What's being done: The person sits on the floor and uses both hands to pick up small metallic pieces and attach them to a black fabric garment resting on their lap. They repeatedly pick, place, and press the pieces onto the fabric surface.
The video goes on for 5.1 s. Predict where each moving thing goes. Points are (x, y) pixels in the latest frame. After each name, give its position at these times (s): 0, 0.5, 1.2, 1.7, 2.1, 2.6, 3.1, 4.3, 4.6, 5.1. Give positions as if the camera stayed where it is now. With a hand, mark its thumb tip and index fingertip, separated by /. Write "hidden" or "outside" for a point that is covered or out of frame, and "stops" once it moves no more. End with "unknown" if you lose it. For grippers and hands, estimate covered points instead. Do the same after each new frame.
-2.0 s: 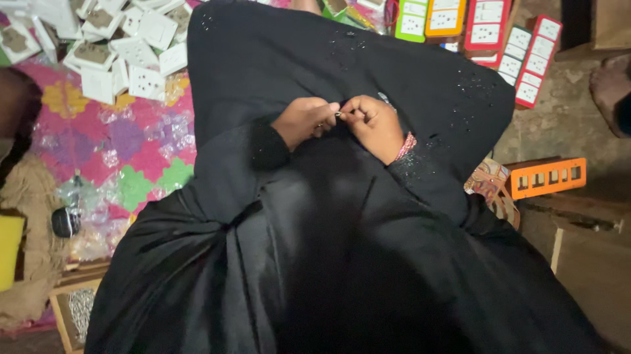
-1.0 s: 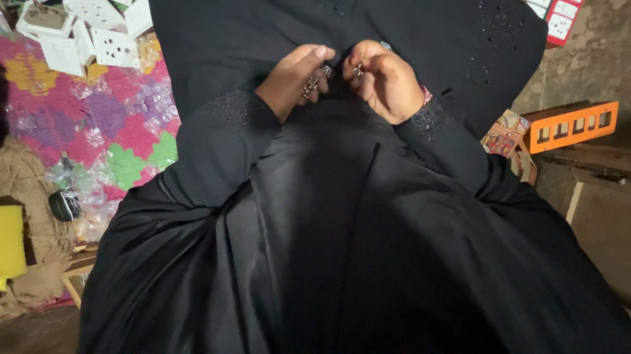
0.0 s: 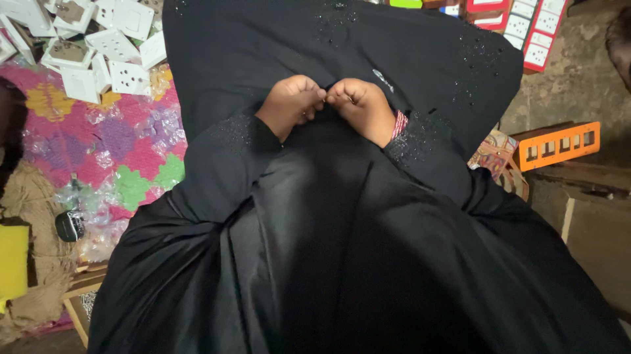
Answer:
handful of small metal screws: (315, 104) (320, 104) (318, 105) (317, 105) (322, 101) (323, 102) (313, 104) (303, 110) (303, 110) (308, 116)
left hand: (322, 91)/(320, 98) (324, 99)/(323, 102) (323, 89)/(321, 103) (322, 86)/(321, 102) (324, 88)/(324, 100) (325, 89)/(319, 99) (320, 85)/(315, 102) (316, 79)/(324, 92) (315, 80)/(324, 90) (321, 85)/(327, 103)
right hand: (330, 98)/(331, 103) (334, 101)/(331, 102) (333, 102)/(335, 104) (333, 104)/(336, 104) (342, 100)/(338, 100) (334, 101)/(338, 102) (330, 104)/(329, 104) (315, 95)/(317, 100) (312, 105)/(315, 106) (321, 109)/(322, 109)

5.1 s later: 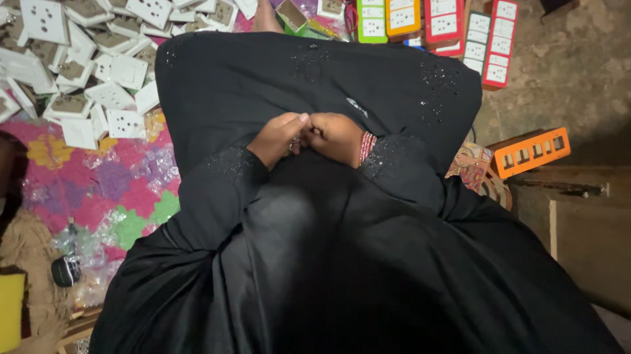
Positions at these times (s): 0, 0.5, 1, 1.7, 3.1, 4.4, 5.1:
handful of small metal screws: (295, 145) (301, 140) (306, 127) (293, 134) (294, 127) (296, 126) (278, 140)
left hand: (303, 116)/(311, 131) (308, 114)/(312, 129) (308, 117)/(306, 124) (302, 113)/(303, 122) (302, 111)/(301, 127) (294, 108)/(294, 125) (286, 111)/(297, 115)
right hand: (306, 137)/(307, 137) (310, 136)/(309, 135) (312, 126)/(308, 118) (307, 128)/(306, 126) (308, 124)/(311, 123) (310, 120)/(308, 121) (286, 134)/(290, 134)

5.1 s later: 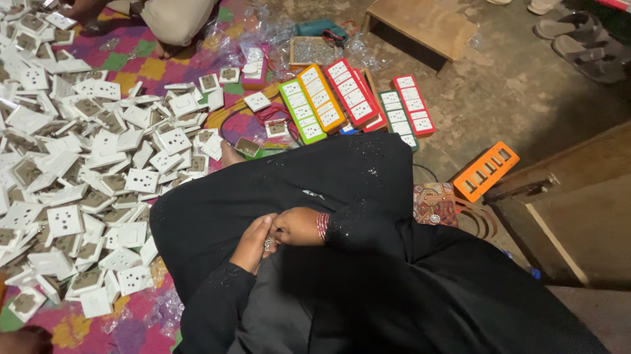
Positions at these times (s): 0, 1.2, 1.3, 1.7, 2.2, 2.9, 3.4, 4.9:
handful of small metal screws: (268, 244) (267, 240) (268, 239) (270, 239) (274, 233) (273, 230) (275, 228) (282, 225)
left hand: (267, 217)/(279, 216) (272, 223)/(274, 226) (273, 223)/(275, 227) (274, 222)/(277, 225) (277, 216)/(279, 221) (274, 216)/(281, 222) (272, 215)/(279, 225) (280, 208)/(284, 225)
right hand: (273, 236)/(277, 234) (277, 227)/(274, 225) (278, 227)/(278, 223) (281, 227)/(280, 225) (284, 224)/(284, 222) (286, 222)/(288, 221) (285, 221)/(286, 220) (291, 221)/(288, 221)

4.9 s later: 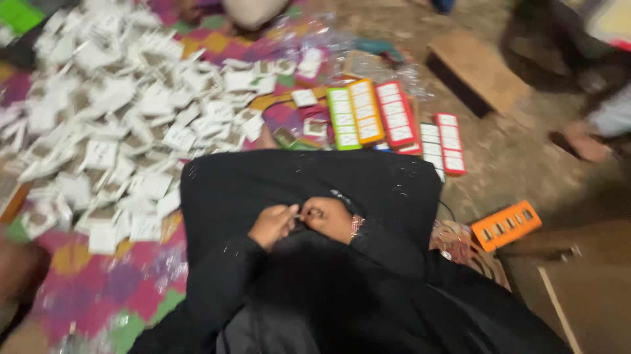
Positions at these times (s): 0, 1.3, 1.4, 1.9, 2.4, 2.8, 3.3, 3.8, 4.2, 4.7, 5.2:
handful of small metal screws: (296, 218) (290, 229) (291, 230) (308, 212) (310, 211) (309, 211) (308, 212) (307, 211) (310, 214) (310, 209) (312, 208)
left hand: (299, 202)/(297, 220) (302, 200)/(306, 217) (301, 200)/(307, 216) (312, 201)/(314, 206) (310, 199)/(312, 202) (312, 198)/(313, 206) (309, 197)/(310, 205) (309, 196)/(309, 209) (315, 202)/(314, 207) (311, 195)/(313, 211) (312, 194)/(315, 201)
right hand: (305, 218)/(303, 216) (297, 226)/(300, 222) (297, 227)/(299, 223) (314, 207)/(310, 206) (315, 204)/(312, 205) (314, 209)/(310, 204) (314, 210)/(314, 210) (315, 211)/(315, 210) stops

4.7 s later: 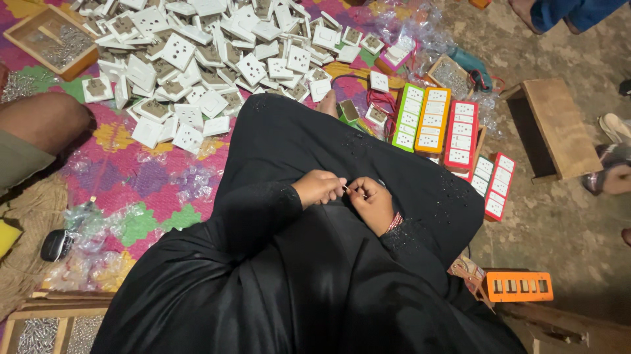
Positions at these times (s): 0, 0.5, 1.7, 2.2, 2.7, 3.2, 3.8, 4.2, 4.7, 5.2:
handful of small metal screws: (344, 189) (347, 189) (350, 191) (332, 192) (339, 192) (356, 199) (365, 187) (373, 186) (368, 188) hidden
left hand: (354, 176)/(347, 192) (356, 175)/(353, 183) (358, 181)/(352, 187) (338, 183)/(330, 194) (334, 181)/(330, 193) (340, 200)/(337, 201) (349, 192)/(347, 192) (358, 193)/(353, 191) (365, 196)/(366, 191) (349, 183)/(348, 183)
right hand: (350, 191)/(350, 190) (351, 190)/(352, 191) (351, 192)/(353, 191) (338, 196)/(341, 196) (340, 192)/(340, 190) (356, 183)/(357, 183) (376, 179)/(371, 179) (384, 179)/(380, 179) (379, 173)/(372, 173) (364, 103)/(363, 103)

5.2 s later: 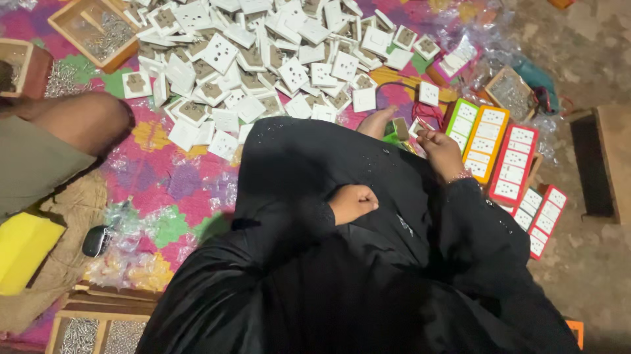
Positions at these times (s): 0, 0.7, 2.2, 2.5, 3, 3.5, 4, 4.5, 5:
small green cardboard box: (397, 130) (400, 125) (356, 189) (358, 192) (351, 184) (347, 183) (328, 152) (205, 158) (194, 175)
left hand: (381, 203)/(381, 203) (373, 207)/(372, 210) (343, 208)/(341, 197) (345, 209)/(344, 198) (337, 203)/(336, 192) (336, 202)/(333, 194) (321, 179)/(315, 166) (212, 175)/(201, 169) (205, 185)/(195, 181)
right hand: (412, 125)/(410, 122) (397, 124)/(401, 121) (433, 170)/(441, 159) (488, 150)/(500, 156) (433, 126)/(445, 133) (437, 81)/(445, 79) (449, 91)/(444, 92) (443, 149)/(441, 149) (412, 171)/(408, 171)

